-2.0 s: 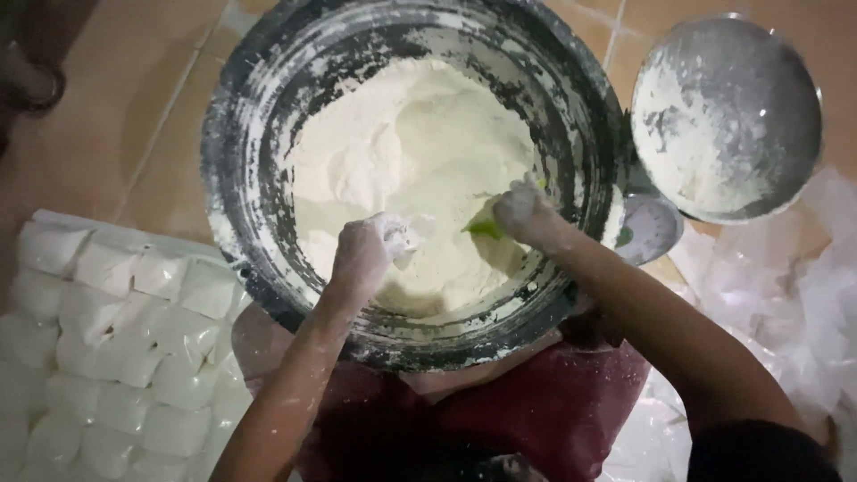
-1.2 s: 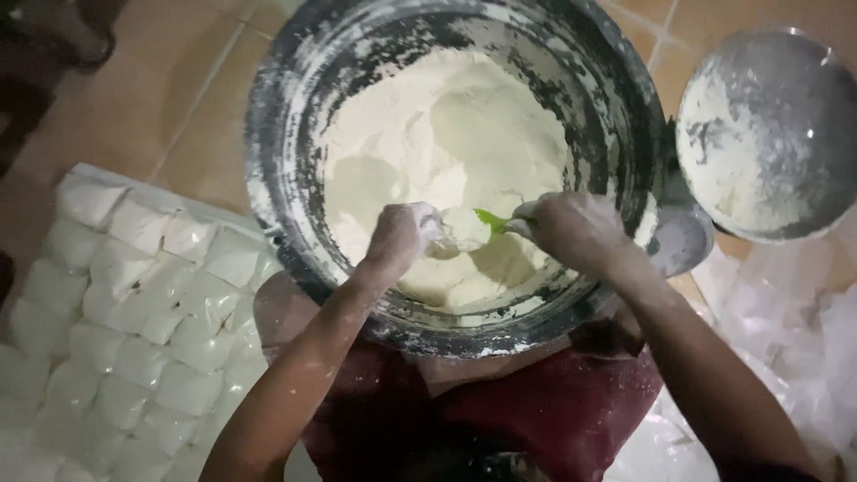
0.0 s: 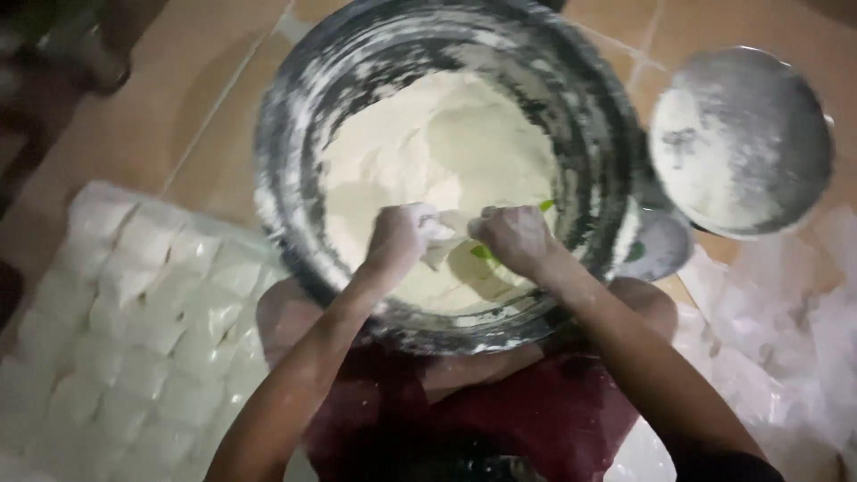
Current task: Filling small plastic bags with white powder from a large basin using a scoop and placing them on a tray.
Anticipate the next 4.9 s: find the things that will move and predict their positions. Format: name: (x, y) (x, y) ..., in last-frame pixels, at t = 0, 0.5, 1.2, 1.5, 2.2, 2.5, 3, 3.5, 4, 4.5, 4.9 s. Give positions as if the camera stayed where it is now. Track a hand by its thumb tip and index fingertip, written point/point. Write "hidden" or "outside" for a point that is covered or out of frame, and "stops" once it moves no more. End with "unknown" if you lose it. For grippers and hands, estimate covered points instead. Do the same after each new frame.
green plastic scoop: (506, 233) (506, 233) (506, 233) (506, 233) (506, 233) (506, 233) (498, 247) (619, 213) outside outside (593, 237)
small clear plastic bag: (445, 233) (641, 150) (728, 176) (728, 177) (731, 161) (731, 161) (731, 161) (731, 161) (758, 180) (773, 169) (791, 172)
left hand: (438, 226)/(445, 220) (640, 85)/(626, 111) (759, 131)/(755, 142) (750, 145)/(743, 151) (695, 124)/(674, 135) (434, 182)/(431, 177) (420, 201)/(418, 186) (518, 167)/(525, 135) (786, 92)/(780, 77) (769, 96)/(780, 90) (780, 70)/(766, 44)
right hand: (485, 232)/(492, 238) (744, 149)/(700, 116) (805, 188)/(804, 173) (793, 199)/(800, 184) (742, 204)/(749, 190) (507, 228)/(513, 227) (522, 238)/(526, 239) (660, 242)/(661, 220) outside outside (727, 256)/(717, 253)

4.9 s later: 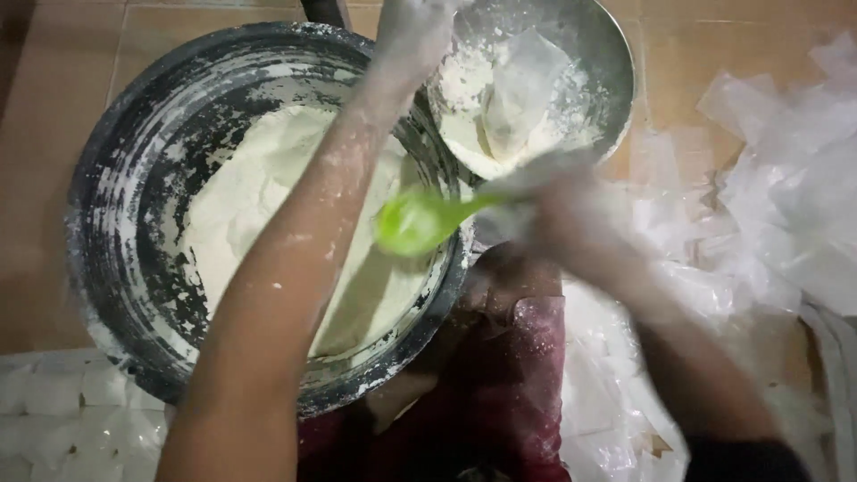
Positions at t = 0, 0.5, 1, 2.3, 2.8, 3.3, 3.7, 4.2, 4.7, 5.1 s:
green plastic scoop: (442, 214) (392, 282) stops
small clear plastic bag: (520, 94) (516, 117) (444, 88) (86, 425) outside outside hidden hidden hidden hidden
small clear plastic bag: hidden hidden hidden hidden hidden hidden hidden hidden (566, 349) (634, 339)
left hand: outside (510, 65)/(502, 44) (419, 30)/(423, 44) (129, 396)/(126, 354) outside outside (154, 460)/(139, 456) (535, 329)/(542, 302) (612, 302)/(617, 288) (616, 339)/(621, 326)
right hand: (513, 197)/(501, 199) (513, 133)/(534, 81) (486, 81)/(489, 74) (35, 445)/(1, 414) outside (260, 467)/(242, 451) (335, 428)/(317, 412) (638, 340)/(643, 341) (572, 337)/(575, 332) (649, 324)/(647, 324)

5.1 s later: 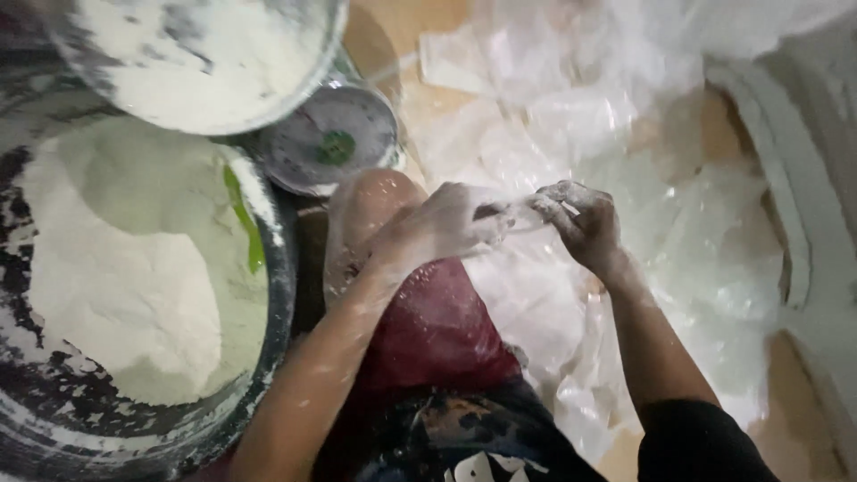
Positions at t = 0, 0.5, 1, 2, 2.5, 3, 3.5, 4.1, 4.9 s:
green plastic scoop: (245, 221) (245, 221) (245, 221) (245, 221) (245, 221) (272, 264) (86, 117) (155, 253) (164, 242)
small clear plastic bag: (520, 225) (267, 303) outside (38, 280) (51, 278) outside outside outside outside
left hand: (496, 233)/(502, 216) (247, 312)/(237, 296) outside outside (16, 286)/(16, 272) outside outside outside outside
right hand: (532, 203)/(532, 203) (229, 237)/(255, 218) outside/(1, 277) (53, 245)/(77, 239) (45, 246)/(66, 236) (274, 221)/(262, 221) (142, 116)/(180, 107) (183, 245)/(207, 226) (213, 221)/(227, 228)

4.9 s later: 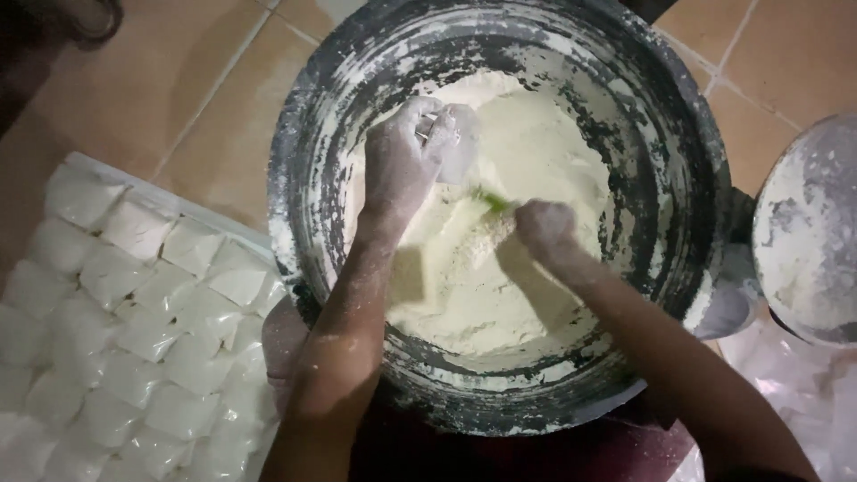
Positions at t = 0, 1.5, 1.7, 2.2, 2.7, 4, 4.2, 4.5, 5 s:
green plastic scoop: (495, 202) (598, 290) (586, 280) (580, 265) (575, 251) (540, 262) (535, 265) (527, 270) (517, 277)
small clear plastic bag: (455, 142) (504, 239) (511, 241) (516, 235) (511, 218) (502, 234) (512, 239) (484, 233) (507, 226)
left hand: (445, 118)/(439, 113) (512, 234)/(510, 224) (518, 236)/(516, 231) (520, 210)/(516, 227) (491, 213)/(486, 212) (504, 220)/(506, 228) (512, 221)/(507, 235) (515, 206)/(505, 221) (504, 212)/(501, 210)
right hand: (529, 221)/(530, 234) (622, 309)/(645, 322) (613, 302)/(623, 305) (556, 227)/(566, 242) (612, 237)/(620, 250) (562, 289)/(567, 290) (558, 254)/(567, 271) (493, 212)/(498, 234) (543, 264)/(539, 234)

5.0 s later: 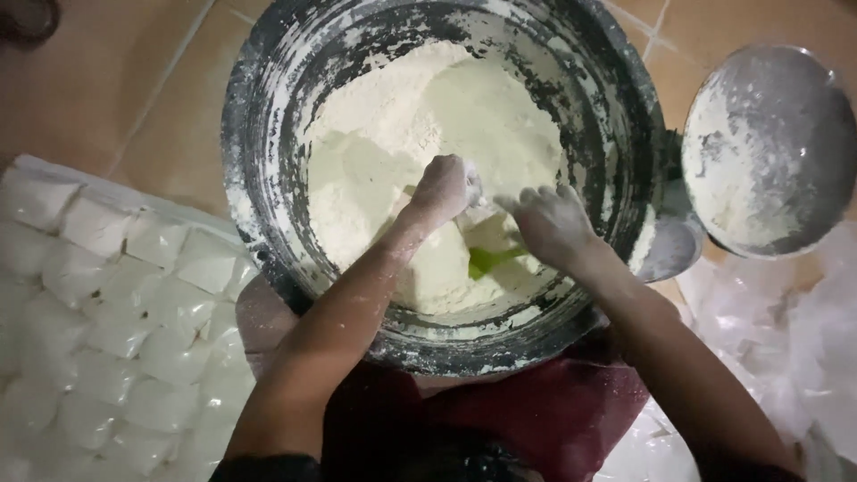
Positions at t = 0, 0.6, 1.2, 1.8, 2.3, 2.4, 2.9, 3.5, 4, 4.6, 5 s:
green plastic scoop: (493, 258) (493, 258) (493, 258) (493, 258) (493, 258) (493, 258) (497, 233) (512, 195) (660, 196) outside outside
small clear plastic bag: (479, 204) (542, 164) (816, 153) (760, 172) (776, 159) (776, 159) (776, 159) (776, 159) (776, 159) (775, 189) (791, 182)
left hand: (473, 187)/(470, 186) (561, 142)/(560, 133) outside (820, 129)/(796, 131) (509, 165)/(500, 139) (448, 173)/(441, 153) (438, 167)/(437, 154) (460, 143)/(454, 129) (573, 111)/(588, 80) outside outside
right hand: (514, 233)/(507, 204) (611, 188)/(609, 185) outside (822, 218)/(854, 181) (559, 239)/(562, 223) (522, 231)/(527, 230) (522, 235)/(529, 234) (557, 214)/(557, 206) (762, 252)/(761, 225) outside outside

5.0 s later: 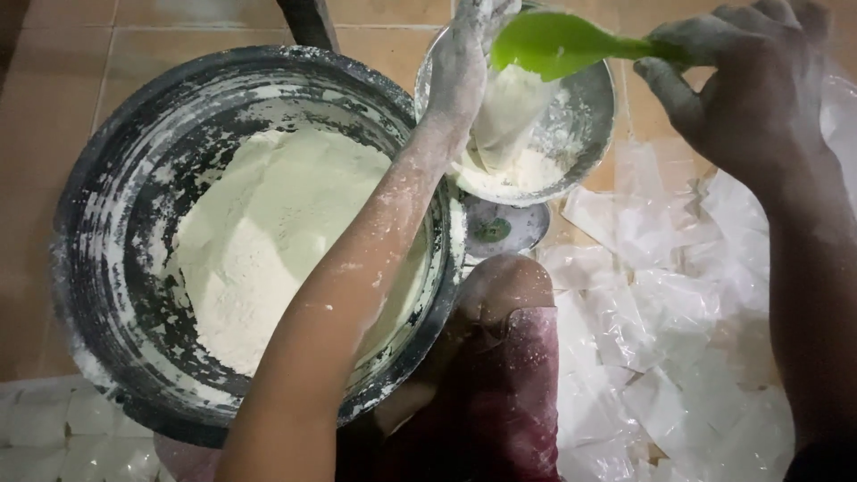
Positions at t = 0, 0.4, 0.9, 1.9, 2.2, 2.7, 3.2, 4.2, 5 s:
green plastic scoop: (589, 44) (412, 255) (394, 263) (364, 278) stops
small clear plastic bag: (509, 114) (497, 106) (501, 131) (200, 217) (187, 265) (110, 412) outside hidden hidden
left hand: (468, 2)/outside (447, 43)/(456, 29) (497, 88)/(503, 72) (208, 260)/(239, 231) (205, 283)/(227, 252) (112, 405)/(98, 381) outside (109, 466)/(113, 441) (574, 336)/(575, 321)
right hand: (659, 57)/(665, 41) (479, 253)/(465, 245) (475, 160)/(501, 123) (229, 187)/(230, 165) (166, 263)/(164, 250) (145, 403)/(126, 384) outside (511, 365)/(509, 344) (575, 356)/(581, 351)

